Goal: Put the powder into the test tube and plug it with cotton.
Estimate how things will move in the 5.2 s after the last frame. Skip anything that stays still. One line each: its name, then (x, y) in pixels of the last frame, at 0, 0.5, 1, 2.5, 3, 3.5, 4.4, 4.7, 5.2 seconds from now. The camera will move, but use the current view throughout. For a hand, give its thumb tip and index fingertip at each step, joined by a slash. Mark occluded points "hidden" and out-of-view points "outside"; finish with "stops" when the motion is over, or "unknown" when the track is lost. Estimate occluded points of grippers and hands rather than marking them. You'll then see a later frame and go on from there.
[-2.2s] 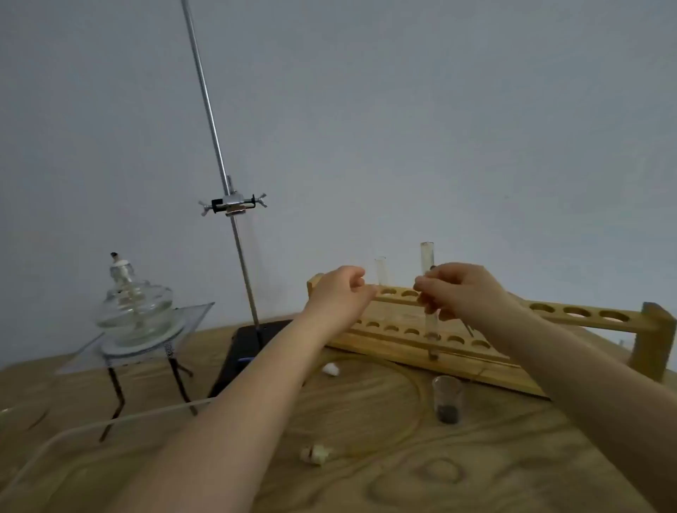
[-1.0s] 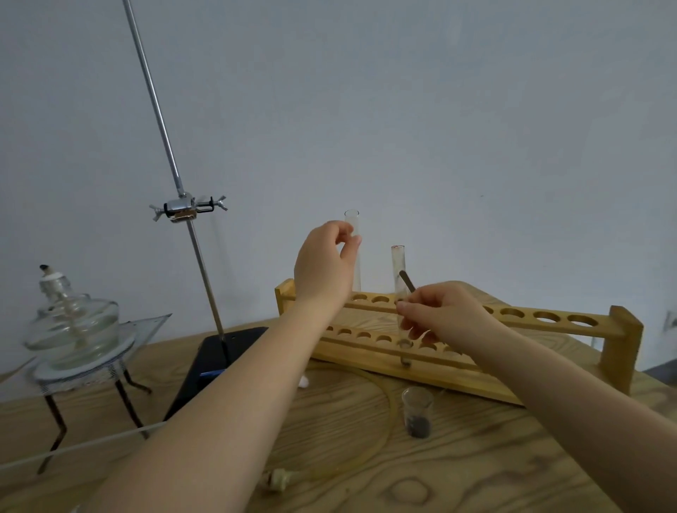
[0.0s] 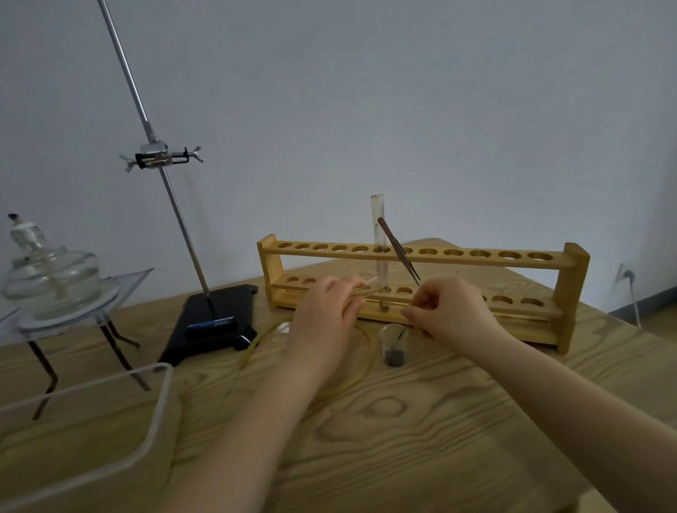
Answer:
clear glass test tube: (333, 305) (346, 327) (347, 336) (342, 349) (336, 340) (321, 346) (328, 346) (329, 345) (324, 342)
metal spatula: (407, 326) (406, 311) (395, 320) (407, 315) (413, 312) (416, 309) (405, 309) (393, 307) (397, 297)
left hand: (363, 294)/(364, 277) (372, 316)/(375, 298) (398, 342)/(377, 305) (394, 350)/(380, 319) (377, 323)/(370, 315) (360, 325)/(356, 335) (364, 329)/(363, 334) (364, 330)/(365, 330) (355, 326)/(355, 317)
right hand: (400, 307)/(407, 308) (409, 288)/(401, 281) (401, 300)/(400, 294) (421, 290)/(421, 288) (435, 288)/(436, 285) (442, 289)/(443, 286) (426, 289)/(426, 287) (413, 289)/(415, 286) (421, 284)/(425, 276)

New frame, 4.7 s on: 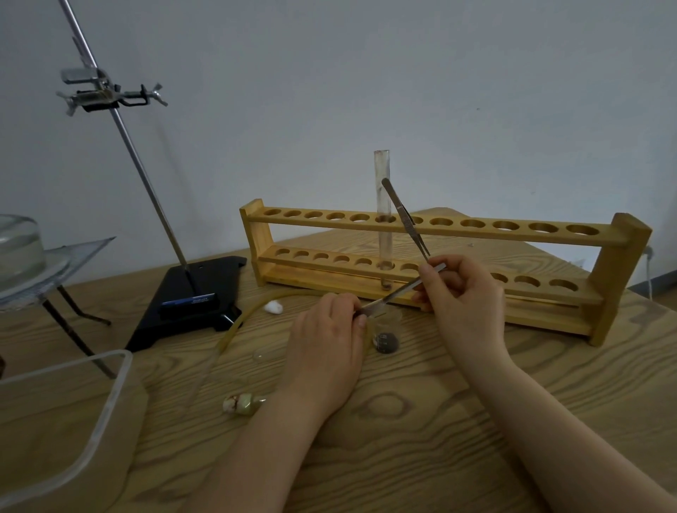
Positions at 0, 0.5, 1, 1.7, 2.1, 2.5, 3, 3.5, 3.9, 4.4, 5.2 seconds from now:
clear glass test tube: (322, 330) (315, 326) (310, 324) (310, 326) (309, 324) (305, 324) (310, 305) (301, 281) (281, 278) (207, 304) (211, 330)
metal spatula: (400, 290) (406, 278) (429, 277) (404, 303) (399, 307) (401, 302) (401, 294) stops
metal tweezers: (406, 218) (406, 218) (406, 218) (406, 218) (406, 218) (406, 218) (406, 218) (405, 213) (390, 189) (311, 256) (298, 287)
left hand: (362, 314)/(364, 312) (352, 308)/(353, 298) (346, 309)/(343, 299) (349, 310)/(345, 297) (347, 308)/(343, 297) (342, 303)/(341, 292) (347, 275)/(346, 261) (342, 246)/(336, 233) (317, 242)/(312, 231) (235, 269)/(240, 255) (239, 305)/(237, 277)
right hand: (423, 266)/(426, 262) (434, 260)/(440, 251) (460, 251)/(460, 244) (414, 277)/(415, 257) (414, 277)/(426, 255) (419, 276)/(429, 261) (405, 212)/(415, 192) (398, 209)/(406, 213) (383, 182)/(386, 187) (301, 252)/(308, 247) (292, 285)/(292, 280)

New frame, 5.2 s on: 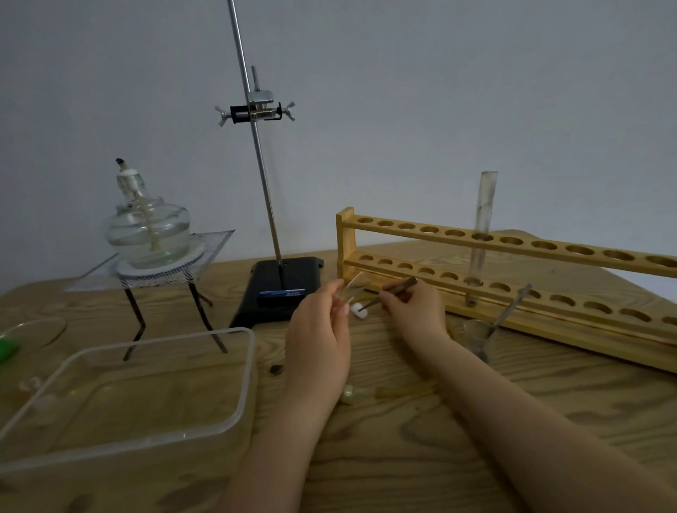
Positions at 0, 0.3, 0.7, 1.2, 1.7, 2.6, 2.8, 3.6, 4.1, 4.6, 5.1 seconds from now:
clear glass test tube: (320, 322) (320, 329) (323, 330) (323, 333) (326, 337) (327, 337) (328, 337) (322, 331) stops
metal tweezers: (387, 293) (402, 286) (434, 276) (431, 279) (422, 287) (415, 293) (415, 294) (430, 279) (467, 212) (468, 206) (454, 230)
white cotton ball: (359, 311) (366, 302) (385, 292) (382, 300) (377, 310) (369, 318) (369, 318) (359, 312) stops
left hand: (347, 302)/(345, 277) (349, 309)/(350, 287) (352, 313)/(357, 295) (353, 315)/(357, 296) (359, 321)/(366, 299) (369, 323)/(371, 309) (367, 324)/(370, 310) (357, 314)/(359, 305) (356, 313)/(358, 297) stops
right hand: (382, 290)/(382, 286) (400, 281)/(400, 277) (433, 271)/(434, 265) (429, 277)/(428, 270) (417, 285)/(414, 280) (412, 290)/(409, 285) (411, 290)/(410, 285) (430, 274)/(434, 267) (462, 206)/(467, 199) (464, 205)/(469, 195) (451, 227)/(458, 218)

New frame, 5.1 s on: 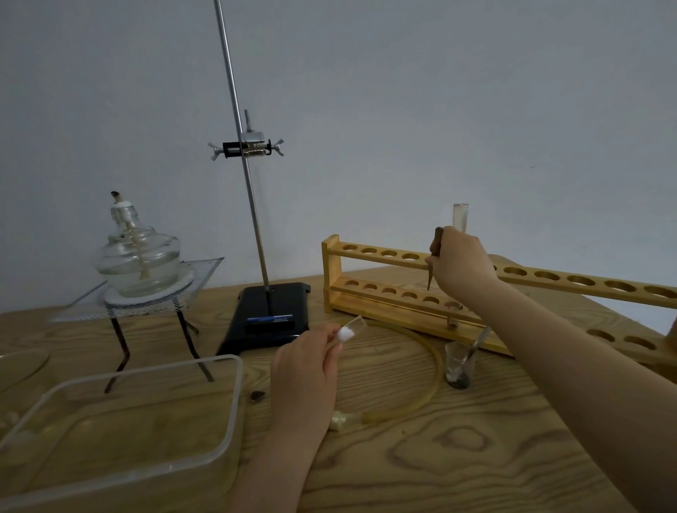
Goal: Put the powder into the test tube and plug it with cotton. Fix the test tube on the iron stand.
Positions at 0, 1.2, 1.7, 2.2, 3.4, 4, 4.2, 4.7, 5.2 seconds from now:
white cotton ball: (345, 334) (340, 333) (340, 332) (333, 325) (341, 348) (345, 355) (346, 354) (341, 349) (346, 352)
stopper with yellow rubber hose: (441, 372) (441, 372) (439, 364) (365, 322) (371, 341) stops
left hand: (342, 340)/(343, 323) (337, 338)/(339, 326) (335, 338)/(338, 323) (331, 331)/(333, 317) (334, 352)/(343, 333) (338, 356)/(346, 338) (339, 357)/(346, 339) (340, 352)/(343, 331) (345, 352)/(350, 336)
right hand: (431, 254)/(437, 246) (380, 313)/(376, 299) (331, 424)/(325, 399) (365, 327)/(360, 324) (374, 343)/(367, 331) (377, 349)/(368, 338) stops

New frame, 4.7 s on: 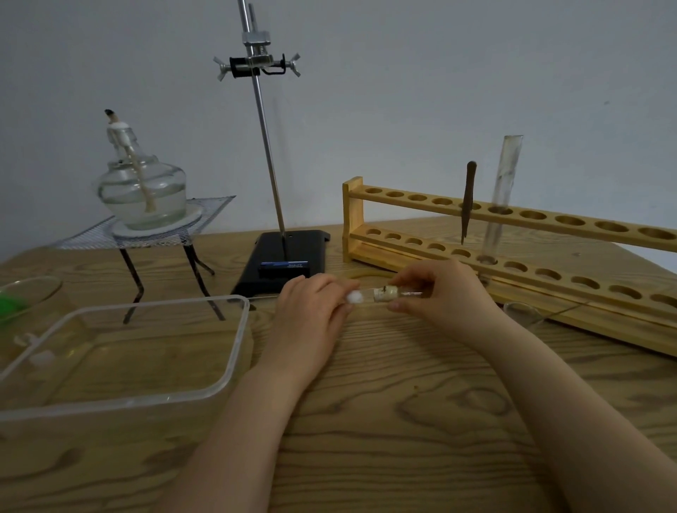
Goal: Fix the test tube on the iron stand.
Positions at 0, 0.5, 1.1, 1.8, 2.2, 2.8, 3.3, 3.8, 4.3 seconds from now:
clear glass test tube: (314, 299) (316, 309) (320, 314) stops
white cotton ball: (354, 297) (359, 301) (364, 307) (358, 308) (361, 310) (364, 312) (360, 311) (365, 311) (362, 306)
stopper with yellow rubber hose: (387, 293) (391, 294) (388, 304) (385, 303) (387, 305) (384, 309) (386, 307) (390, 308) (388, 301)
left hand: (353, 300)/(358, 279) (358, 300)/(365, 284) (363, 304)/(371, 289) (365, 308)/(371, 286) (368, 305)/(374, 291) (373, 308)/(375, 294) (368, 308)/(374, 293) (374, 307)/(377, 291) (373, 301)/(376, 287)
right hand: (386, 302)/(383, 280) (390, 298)/(385, 285) (388, 296)/(390, 310) (382, 310)/(377, 289) (381, 303)/(380, 303) (383, 298)/(383, 313) (383, 314)/(375, 291) (382, 311)/(379, 303) (382, 306)/(376, 290)

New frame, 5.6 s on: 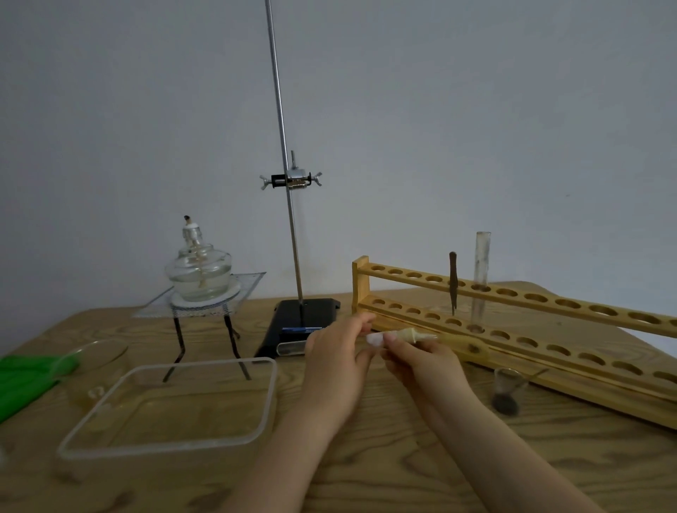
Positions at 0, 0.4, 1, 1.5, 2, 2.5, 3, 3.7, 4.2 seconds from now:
clear glass test tube: (341, 343) (343, 307) (347, 208) (370, 184) (375, 173) (366, 175) (338, 178) (305, 186) (307, 186)
white cotton ball: (374, 338) (382, 304) (389, 210) (409, 178) (418, 167) (410, 168) (378, 173) (343, 181) (341, 180)
stopper with yellow rubber hose: (481, 352) (486, 329) (493, 249) (517, 208) (516, 202) (505, 204) (469, 204) (435, 215) (431, 213)
left hand: (380, 342)/(376, 309) (348, 308)/(359, 281) (272, 230)/(263, 188) (284, 197)/(279, 163) (291, 192)/(293, 164) (290, 188)/(294, 163) (290, 189)/(297, 165) (255, 158)/(271, 156) (287, 154)/(282, 172)
right hand: (384, 340)/(385, 339) (395, 297)/(387, 300) (399, 195)/(393, 200) (419, 158)/(414, 165) (428, 146)/(422, 159) (419, 150)/(414, 161) (385, 158)/(383, 167) (349, 168)/(348, 176) (346, 170)/(345, 177)

